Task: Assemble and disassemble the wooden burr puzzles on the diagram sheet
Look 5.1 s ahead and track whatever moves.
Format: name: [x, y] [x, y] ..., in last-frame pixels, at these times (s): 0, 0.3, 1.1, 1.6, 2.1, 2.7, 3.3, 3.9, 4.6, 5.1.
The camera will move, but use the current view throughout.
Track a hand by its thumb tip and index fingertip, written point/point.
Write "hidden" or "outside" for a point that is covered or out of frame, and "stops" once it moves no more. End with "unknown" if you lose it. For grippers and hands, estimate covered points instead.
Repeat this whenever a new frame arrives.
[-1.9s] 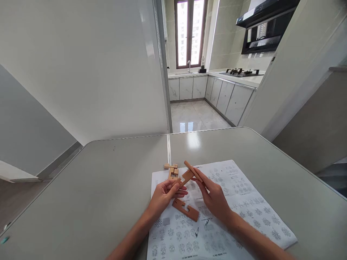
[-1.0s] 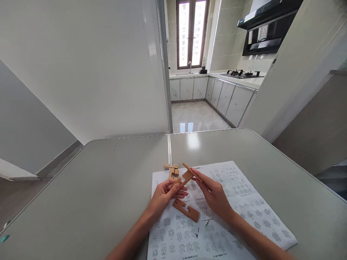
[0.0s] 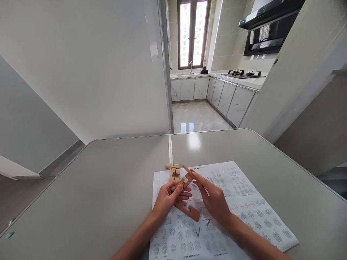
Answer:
dark wooden notched puzzle slat: [191, 173] [188, 176] [186, 178] [184, 180] [184, 179] [184, 180] [184, 180] stops
left hand: [184, 184]/[187, 185] [186, 185]/[186, 183] [184, 183]/[184, 187] [185, 184]/[184, 187] [184, 184]/[184, 186] [185, 184]/[185, 187] [185, 183]/[185, 194] stops
right hand: [200, 184]/[194, 173] [198, 186]/[190, 174] [195, 189]/[187, 178] [195, 191]/[186, 180] [195, 191]/[186, 180] [195, 192]/[186, 180] [195, 188]/[187, 179] [194, 190]/[185, 181] stops

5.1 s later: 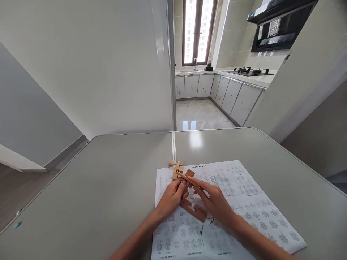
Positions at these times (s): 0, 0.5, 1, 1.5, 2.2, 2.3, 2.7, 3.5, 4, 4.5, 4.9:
dark wooden slotted puzzle slat: [188, 178] [189, 179] [193, 187] [198, 172] [194, 178] [193, 182] [190, 212] [187, 217] [187, 200] [186, 195] [186, 195]
dark wooden notched puzzle slat: [187, 179] [187, 180] [193, 188] [203, 171] [199, 176] [197, 181] [195, 202] [190, 207] [190, 193] [190, 189] [191, 189]
dark wooden notched puzzle slat: [194, 212] [194, 212] [194, 212] [196, 212] [192, 202] [188, 198] [188, 200] [194, 212] [192, 200] [192, 195] [192, 195]
left hand: [188, 180]/[187, 191] [187, 182]/[188, 191] [190, 191]/[191, 197] [198, 206]/[188, 200] [190, 199]/[186, 202] [178, 188]/[181, 198] [178, 180]/[182, 185] [192, 189]/[191, 191] [184, 180]/[189, 180] [198, 208]/[193, 179] [201, 210]/[194, 179]
right hand: [197, 188]/[188, 178] [197, 187]/[193, 170] [198, 183]/[195, 188] [208, 171]/[204, 172] [204, 175]/[201, 178] [201, 178]/[199, 181] [195, 196]/[194, 200] [195, 202]/[193, 203] [196, 192]/[193, 192] [197, 189]/[195, 189] [198, 190]/[197, 191]

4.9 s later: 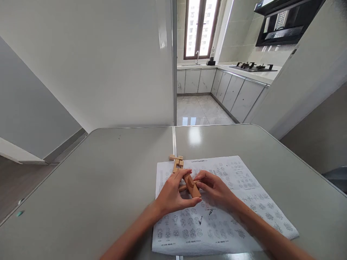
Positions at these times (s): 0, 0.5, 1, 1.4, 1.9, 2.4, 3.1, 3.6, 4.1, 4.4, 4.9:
dark wooden slotted puzzle slat: [186, 187] [189, 176] [189, 174] [188, 174] [187, 177] [187, 175] [210, 159] [231, 155] stops
dark wooden notched puzzle slat: [190, 182] [197, 171] [197, 170] [196, 170] [193, 173] [193, 172] [211, 158] [230, 154] [231, 154] stops
dark wooden notched puzzle slat: [192, 187] [197, 176] [196, 175] [196, 175] [193, 179] [191, 181] [210, 162] [230, 157] stops
left hand: [199, 202]/[194, 172] [193, 184]/[185, 163] [193, 183]/[190, 192] [194, 183]/[189, 192] [199, 194]/[185, 164] [195, 189]/[187, 168] [192, 180]/[187, 166] [186, 178]/[188, 175] [179, 173]/[176, 160] [183, 178]/[178, 158] [181, 177]/[178, 159]
right hand: [197, 183]/[196, 184] [201, 176]/[201, 177] [200, 175]/[200, 177] [200, 176]/[199, 178] [198, 178]/[198, 179] [198, 178]/[200, 180] [221, 158]/[220, 159] [237, 151]/[240, 154] [240, 153]/[242, 155] [242, 152]/[247, 155] [219, 165]/[222, 160]

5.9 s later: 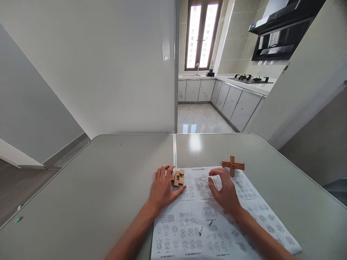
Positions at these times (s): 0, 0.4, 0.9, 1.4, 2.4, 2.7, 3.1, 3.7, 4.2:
light wooden notched puzzle block: [173, 176] [174, 179] [175, 182] [170, 184] [183, 189] [183, 190] [178, 185] [173, 182] [181, 186]
light wooden notched puzzle block: [177, 179] [177, 180] [179, 187] [181, 190] [181, 190] [181, 190] [181, 190] [181, 190] hidden
light wooden notched puzzle block: [182, 178] [182, 178] [187, 183] [191, 189] [197, 192] [199, 191] [195, 186] stops
left hand: [184, 186]/[177, 168] [184, 189]/[183, 171] [181, 198]/[185, 173] [176, 200]/[173, 180] [193, 203]/[186, 179] [194, 204]/[187, 179] [187, 193]/[180, 177] [182, 185]/[178, 178] [193, 195]/[188, 182]
right hand: [211, 179]/[210, 176] [206, 181]/[204, 180] [194, 197]/[187, 179] [194, 198]/[191, 193] [199, 201]/[191, 181] [202, 199]/[193, 180] [197, 194]/[194, 178] [197, 191]/[195, 178] [199, 189]/[195, 189]

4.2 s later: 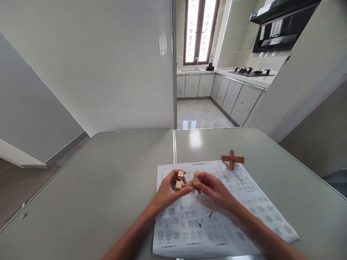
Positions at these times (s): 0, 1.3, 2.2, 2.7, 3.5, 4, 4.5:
light wooden notched puzzle block: [179, 180] hidden [188, 181] [188, 180] [187, 182] [189, 187] [181, 172]
light wooden notched puzzle block: hidden [195, 185] [197, 180] [195, 180] [193, 189] [194, 192] [182, 176]
left hand: [192, 189]/[187, 176] [194, 191]/[197, 202] [193, 187]/[191, 171] [198, 195]/[192, 171] [192, 186]/[195, 180] [196, 194]/[195, 185] [191, 184]/[181, 168]
right hand: [197, 183]/[194, 183] [197, 188]/[196, 188] [199, 182]/[197, 181] [197, 184]/[198, 186] [197, 183]/[200, 196] [196, 182]/[205, 200] [197, 180]/[199, 173]

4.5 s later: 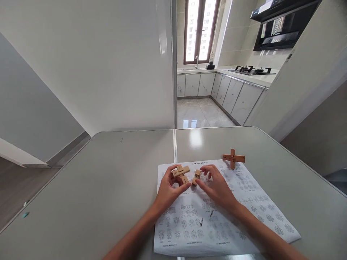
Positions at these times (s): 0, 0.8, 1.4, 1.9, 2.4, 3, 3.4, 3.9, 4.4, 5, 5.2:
light wooden notched puzzle block: [181, 171] [188, 178] [191, 186] [190, 185] [194, 173] [220, 160] stops
light wooden notched puzzle block: [182, 176] [190, 183] [194, 189] [192, 184] [196, 173] [220, 159] stops
light wooden notched puzzle block: [196, 178] [197, 185] [199, 186] [195, 185] [198, 175] [220, 161] stops
left hand: [191, 184]/[182, 167] [197, 197]/[191, 174] [201, 204]/[197, 178] [198, 198]/[194, 174] [190, 183]/[188, 166] [188, 181]/[190, 175] [188, 181]/[191, 177] [189, 183]/[191, 181] [190, 183]/[191, 183] stops
right hand: [197, 179]/[200, 172] [200, 187]/[192, 176] [197, 194]/[192, 180] [199, 180]/[196, 187] [203, 172]/[202, 186] [219, 162]/[218, 163] [217, 162]/[216, 164] [207, 167]/[207, 170] [204, 170]/[205, 175] stops

